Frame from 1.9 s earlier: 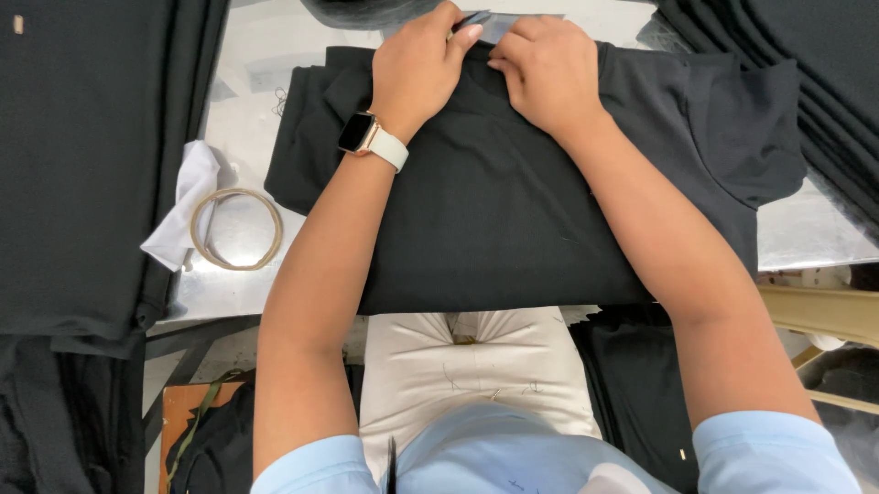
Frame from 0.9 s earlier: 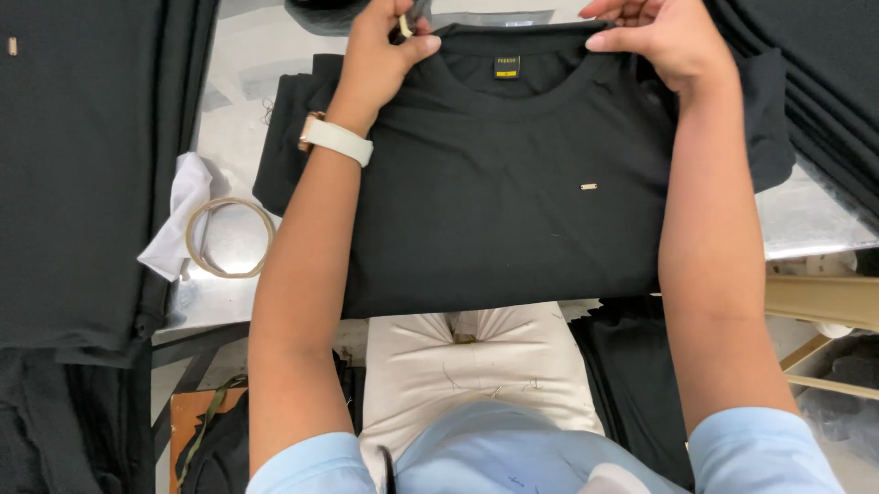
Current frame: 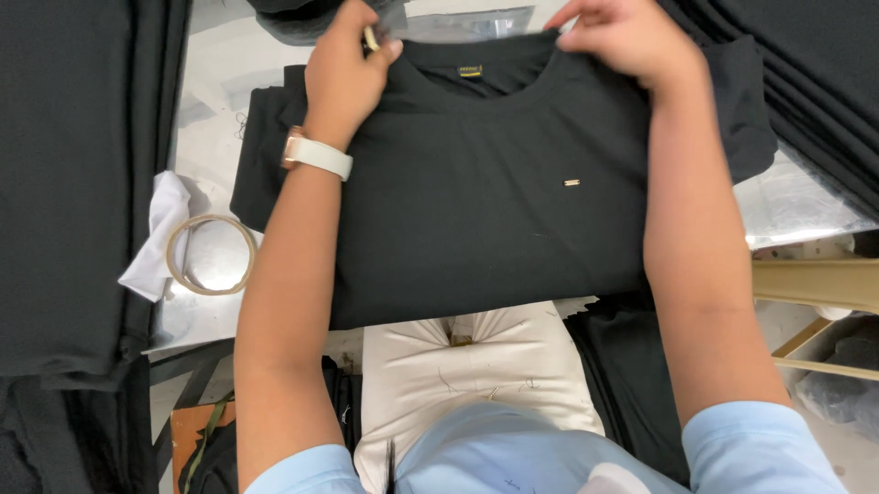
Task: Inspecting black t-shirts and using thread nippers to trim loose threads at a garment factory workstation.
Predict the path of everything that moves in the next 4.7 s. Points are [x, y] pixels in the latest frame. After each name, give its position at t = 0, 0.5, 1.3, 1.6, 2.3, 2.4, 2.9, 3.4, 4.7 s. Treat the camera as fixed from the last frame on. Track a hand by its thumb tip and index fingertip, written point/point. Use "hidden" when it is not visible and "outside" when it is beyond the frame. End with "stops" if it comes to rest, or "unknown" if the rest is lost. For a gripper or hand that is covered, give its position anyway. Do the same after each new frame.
black t-shirt: [494, 181] [496, 183] [516, 181] stops
thread nippers: [375, 34] [447, 36] hidden hidden [515, 26] [523, 25] [527, 26] [573, 74] [563, 63]
left hand: [395, 43]/[378, 30] [474, 47]/[450, 42] [525, 58]/[501, 53] [531, 54]/[508, 51] [528, 43]/[520, 36] [542, 43]/[545, 26] [550, 50]/[545, 48] [553, 63]/[572, 52] [522, 62]/[540, 57]
right hand: [563, 46]/[554, 30] [511, 56]/[506, 55] [555, 22]/[551, 36] [577, 12]/[559, 33] [587, 53]/[576, 34] [585, 54]/[577, 30] [582, 57]/[577, 25] [593, 33]/[588, 17] [540, 80]/[552, 83]

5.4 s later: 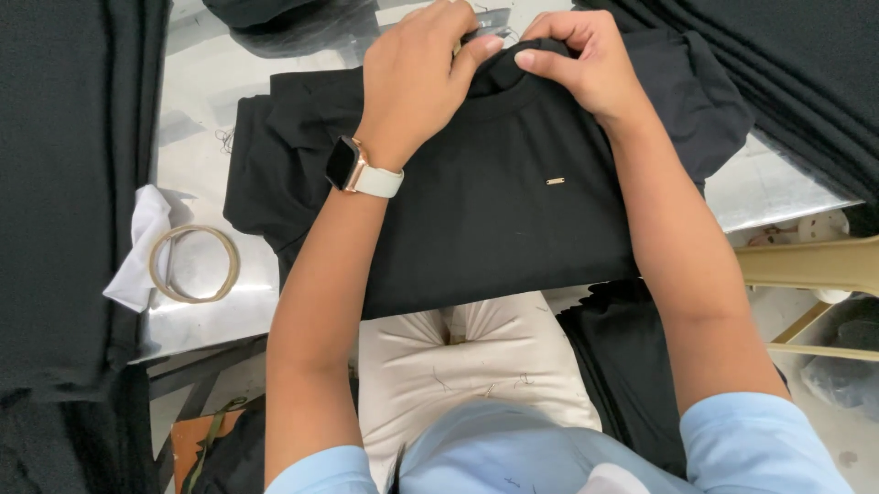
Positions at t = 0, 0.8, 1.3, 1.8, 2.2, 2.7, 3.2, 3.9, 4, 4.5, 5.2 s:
thread nippers: [478, 30] [507, 48] [492, 24] [471, 32] [496, 60] [485, 47] [493, 74] [488, 78] [481, 70] [488, 79] [410, 40]
left hand: [492, 34]/[458, 51] [511, 49]/[487, 52] [509, 42]/[496, 26] [494, 44]/[466, 44] [498, 60]/[477, 64] [492, 50]/[477, 59] [496, 73]/[480, 72] [490, 79]/[483, 74] [485, 78]/[479, 68] [487, 81]/[481, 71] [466, 56]/[448, 48]
right hand: [516, 54]/[520, 56] [508, 59]/[515, 62] [505, 65]/[508, 60] [503, 72]/[507, 71] [501, 75]/[507, 74] [501, 75]/[509, 75] [493, 94]/[506, 94] [492, 105]/[500, 101] [493, 103]/[500, 100] [494, 101]/[498, 98] [498, 88]/[501, 80]

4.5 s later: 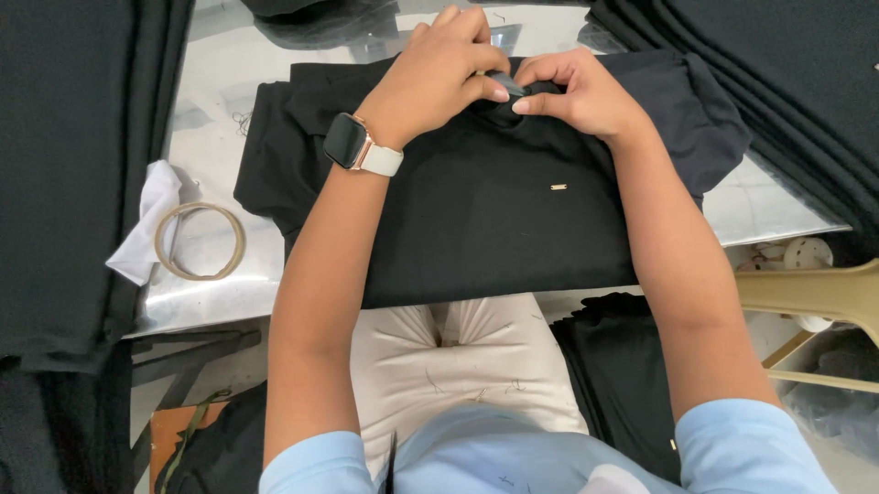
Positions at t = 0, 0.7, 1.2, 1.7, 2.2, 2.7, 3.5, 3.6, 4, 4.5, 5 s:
black t-shirt: [492, 185] [493, 186] [492, 176] [481, 186] [471, 187] [473, 188] [485, 188] [490, 204] [491, 204] [473, 196] [473, 216]
thread nippers: [505, 85] [433, 43] [383, 14] [357, 71] [363, 91] [355, 113] [389, 96] [496, 183] [492, 210] [437, 103] [463, 132]
left hand: [505, 87]/[499, 77] [486, 61]/[470, 52] [384, 66]/[370, 22] [375, 106]/[354, 90] [372, 122]/[366, 92] [374, 126]/[379, 106] [443, 136]/[416, 93] [523, 227]/[506, 154] [516, 203]/[507, 211] [448, 89]/[435, 111] [485, 116]/[472, 126]
right hand: [509, 107]/[513, 104] [514, 94]/[517, 87] [565, 47]/[584, 27] [406, 111]/[401, 94] [467, 57]/[465, 94] [476, 71]/[485, 114] [573, 164]/[544, 118] [575, 157]/[546, 131] [594, 161]/[586, 152] [555, 227]/[504, 217] [515, 285]/[534, 284]

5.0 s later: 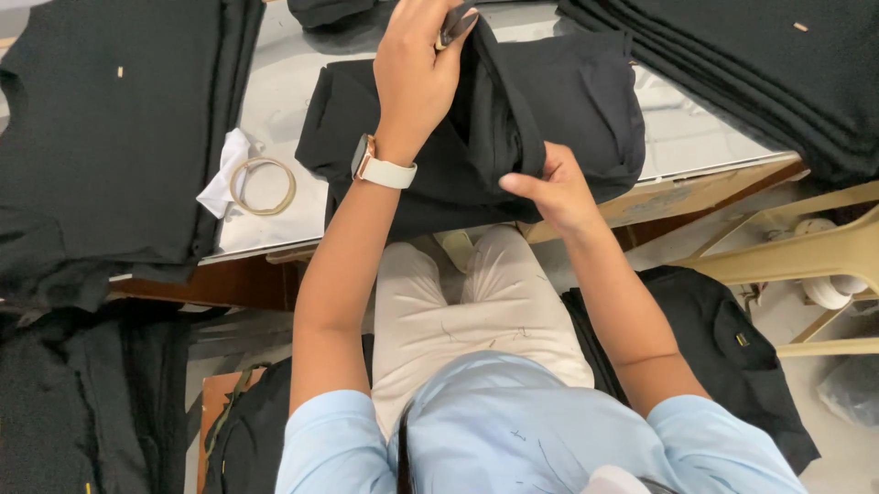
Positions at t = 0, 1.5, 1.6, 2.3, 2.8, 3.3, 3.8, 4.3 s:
black t-shirt: [474, 137] [482, 144] [478, 151] [471, 148] [466, 149] stops
thread nippers: [455, 27] [542, 116] [494, 109] [372, 135] [391, 178] [421, 185] stops
left hand: [467, 13]/[460, 25] [555, 109]/[554, 123] [505, 98]/[514, 121] [379, 145]/[368, 152] [396, 184]/[391, 177] [429, 197]/[417, 189] stops
right hand: [505, 170]/[520, 172] [664, 26]/outside [669, 50]/outside [524, 144]/[505, 118] [459, 175]/[439, 182] [470, 149]/[468, 152] [456, 184]/[459, 185] [455, 202]/[459, 196]

